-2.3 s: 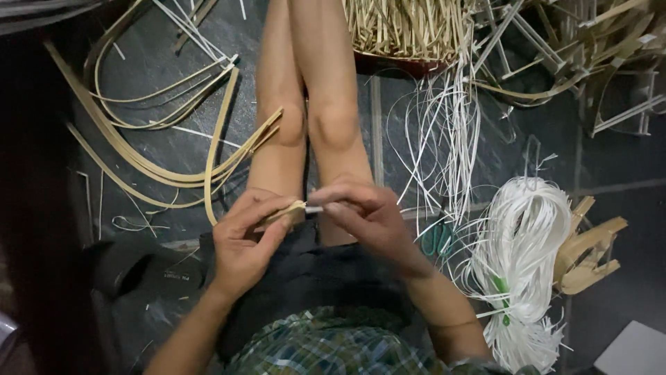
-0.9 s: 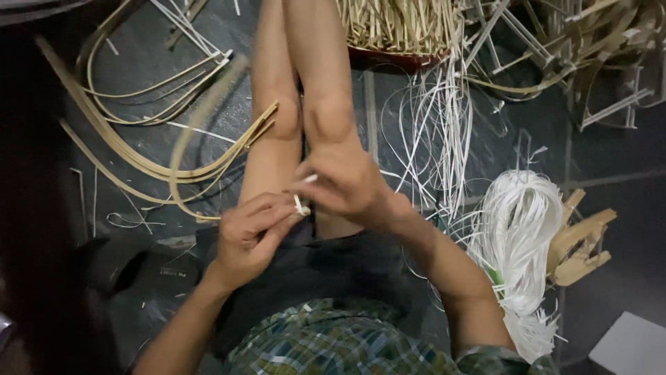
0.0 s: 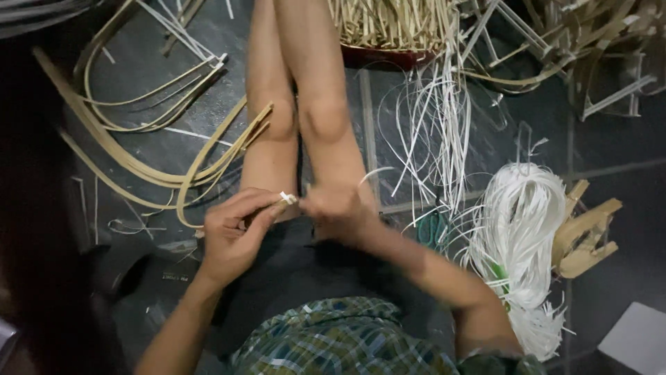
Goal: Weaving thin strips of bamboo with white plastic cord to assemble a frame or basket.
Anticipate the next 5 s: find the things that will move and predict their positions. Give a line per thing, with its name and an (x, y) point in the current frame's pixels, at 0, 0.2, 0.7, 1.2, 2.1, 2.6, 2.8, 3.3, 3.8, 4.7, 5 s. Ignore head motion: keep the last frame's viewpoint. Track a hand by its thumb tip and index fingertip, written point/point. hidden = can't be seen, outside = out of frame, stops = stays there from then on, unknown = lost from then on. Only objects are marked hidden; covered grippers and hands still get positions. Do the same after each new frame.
curved bamboo strip frame with short crosspiece: (181, 214) (174, 207) (154, 192) (131, 187) (166, 159) (233, 190) (282, 160) (227, 122) (247, 66) (286, 148) (288, 125)
white plastic cord strand: (302, 201) (305, 217) (304, 202) (302, 207) (271, 243) (312, 214) (358, 216) (362, 135) (396, 159) (297, 185) (312, 198)
left hand: (275, 210)/(282, 199) (290, 206)/(295, 195) (289, 227)/(296, 214) (290, 239)/(295, 221) (191, 240)/(192, 218) (183, 225)/(200, 202) (236, 219)/(256, 201) (339, 108)/(346, 84) (120, 25)/(126, 17) (273, 173)/(277, 156) (291, 192)/(291, 180)
right hand: (300, 204)/(316, 208) (299, 240)/(316, 247) (311, 194)/(309, 208) (307, 194)/(305, 212) (256, 239)/(231, 210) (319, 204)/(308, 172) (394, 222)/(402, 200) (534, 126)/(519, 124) outside (318, 196)/(305, 181) (304, 181)/(302, 161)

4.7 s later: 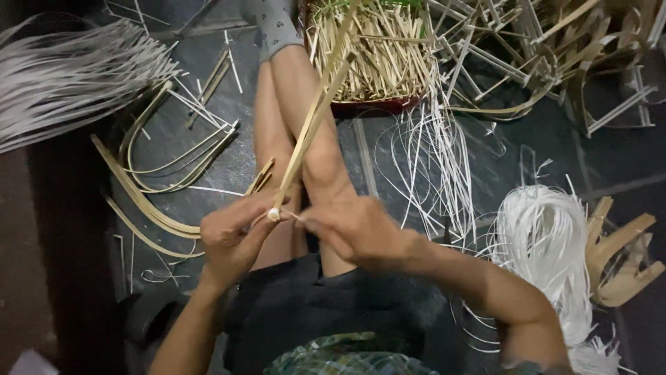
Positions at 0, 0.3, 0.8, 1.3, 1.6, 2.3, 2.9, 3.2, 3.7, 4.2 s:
curved bamboo strip frame with short crosspiece: (284, 187) (285, 169) (269, 171) (287, 169) (284, 155) (281, 165) (269, 169) (270, 172) (283, 153) (271, 155)
white plastic cord strand: (297, 217) (298, 220) (358, 138) (284, 213) (289, 184) (280, 220) (280, 172) (303, 185) (282, 197) (329, 144)
left hand: (276, 209)/(277, 194) (293, 224)/(291, 214) (265, 210)/(265, 197) (283, 221)/(284, 203) (285, 216)/(280, 196) (271, 214)/(273, 195) (278, 214)/(283, 194) (260, 203)/(264, 187) (277, 211)/(278, 193) (261, 199)/(259, 183)
right hand: (316, 225)/(303, 212) (291, 208)/(286, 191) (425, 83)/(425, 81) (289, 209)/(289, 194) (298, 161)/(309, 157) (292, 218)/(276, 203) (277, 148)/(294, 155) (400, 109)/(410, 77) (276, 182)/(289, 175) (434, 76)/(435, 68)

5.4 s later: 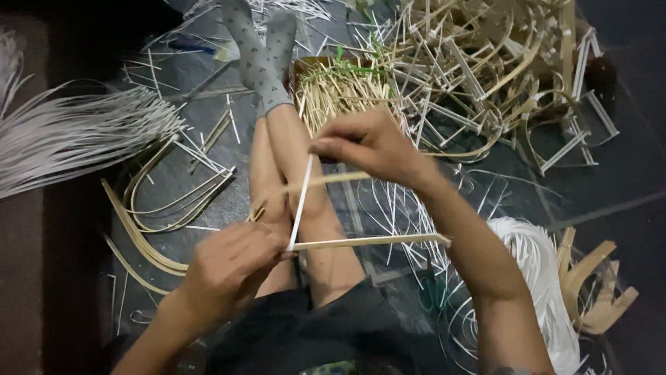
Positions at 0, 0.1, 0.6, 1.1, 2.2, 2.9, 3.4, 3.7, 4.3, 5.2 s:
curved bamboo strip frame with short crosspiece: (265, 198) (259, 201) (252, 198) (264, 195) (235, 190) (244, 186) (222, 188) (242, 186) (230, 197) (251, 201)
white plastic cord strand: (303, 198) (293, 210) (301, 207) (304, 222) (320, 277) (293, 268) (347, 192) (401, 203) (292, 232) (297, 219)
left hand: (282, 252)/(279, 245) (270, 247)/(270, 236) (277, 262)/(277, 248) (280, 261)/(279, 250) (277, 237)/(281, 225) (262, 234)/(279, 207) (254, 240)/(262, 229) (225, 194)/(225, 179) (278, 220)/(284, 205) (279, 241)/(280, 222)
right hand: (317, 148)/(314, 150) (316, 185)/(310, 190) (322, 171)/(315, 174) (318, 205)/(312, 211) (350, 333)/(337, 340) (305, 311)/(324, 332) (403, 165)/(400, 171) (625, 220)/(632, 225) (309, 250)/(297, 235) (322, 228)/(313, 224)

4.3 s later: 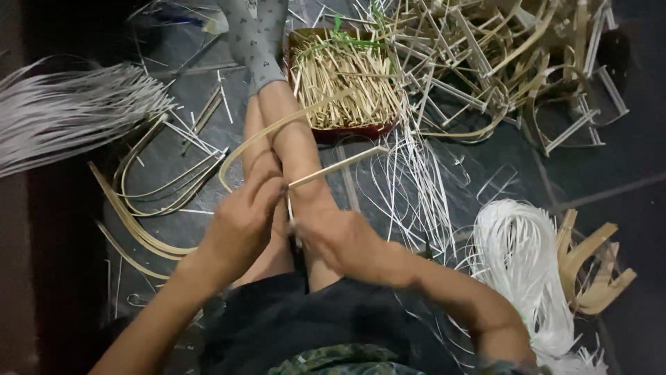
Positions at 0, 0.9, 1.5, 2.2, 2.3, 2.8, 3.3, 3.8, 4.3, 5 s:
curved bamboo strip frame with short crosspiece: (223, 174) (245, 180) (190, 182) (222, 196) (227, 187) (220, 194) (224, 199) (260, 179) (248, 190) (248, 187)
white plastic cord strand: (290, 211) (296, 197) (295, 250) (308, 184) (285, 198) (278, 173) (347, 202) (271, 192) (283, 190) (270, 240)
left hand: (275, 200)/(282, 183) (276, 223)/(278, 203) (266, 214)/(279, 188) (283, 236)/(287, 220) (267, 217)/(275, 202) (264, 223)/(275, 186) (212, 193)/(208, 182) (247, 208)/(255, 183) (259, 218)/(268, 197) (247, 220)/(255, 188)
right hand: (309, 230)/(296, 215) (322, 207)/(312, 203) (319, 302)/(316, 293) (322, 140)/(330, 153) (315, 206)/(311, 211) (299, 127)/(295, 135) (456, 208)/(455, 211) (289, 244)/(274, 213) (303, 174)/(303, 180) (297, 277)/(290, 270)

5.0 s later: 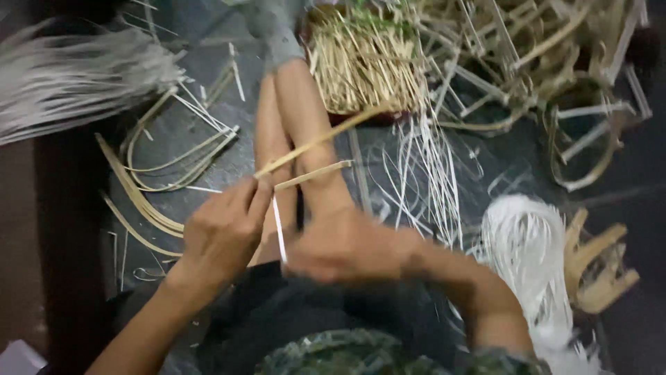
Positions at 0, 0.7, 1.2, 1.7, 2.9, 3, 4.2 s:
curved bamboo strip frame with short crosspiece: (258, 174) (247, 182) (239, 188) (240, 184) (214, 191) (216, 192) (227, 188)
white plastic cord strand: (279, 229) (342, 224) (365, 165) (345, 189) (287, 185) (289, 176) (298, 207)
left hand: (255, 207)/(266, 175) (264, 213)/(281, 174) (270, 216)/(278, 189) (227, 167)/(222, 154) (269, 219)/(273, 203) (270, 218)/(275, 202) (266, 210)/(278, 186)
right hand: (305, 268)/(298, 261) (303, 175)/(298, 172) (309, 173)/(304, 182) (478, 258)/(489, 242) (304, 158)/(305, 151) (303, 158)/(304, 155) (312, 213)/(301, 197)

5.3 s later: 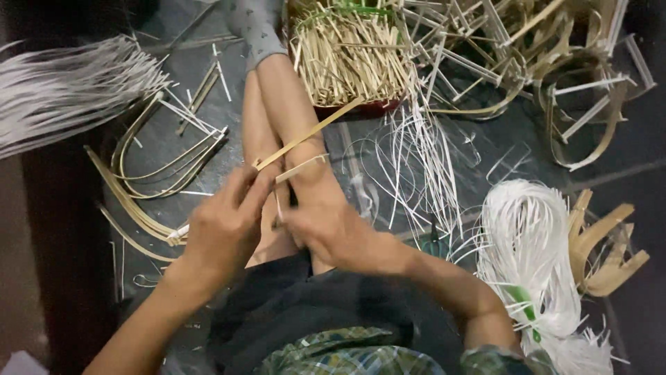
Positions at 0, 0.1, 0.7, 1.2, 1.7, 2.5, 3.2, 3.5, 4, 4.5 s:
curved bamboo strip frame with short crosspiece: (256, 168) (228, 182) (208, 181) (212, 182) (217, 186) (220, 188) (210, 195) (221, 181) (199, 195) (206, 192)
white plastic cord strand: (279, 206) (280, 219) (288, 184) (292, 180) (295, 179) (298, 182) (321, 209) (352, 202) (287, 242) (294, 240)
left hand: (260, 196)/(269, 173) (258, 206)/(267, 175) (271, 218)/(278, 200) (278, 219)/(277, 207) (278, 219)/(283, 203) (282, 217)/(283, 205) (175, 146)/(167, 143) (295, 225)/(301, 200) (278, 235)/(285, 202) (265, 225)/(280, 191)
right hand: (296, 223)/(286, 214) (305, 256)/(307, 256) (301, 154)/(298, 159) (302, 134)/(304, 145) (309, 157)/(306, 164) (309, 165)/(305, 178) (497, 228)/(502, 229) (344, 213)/(327, 190) (308, 279)/(297, 267) (306, 273)/(299, 276)

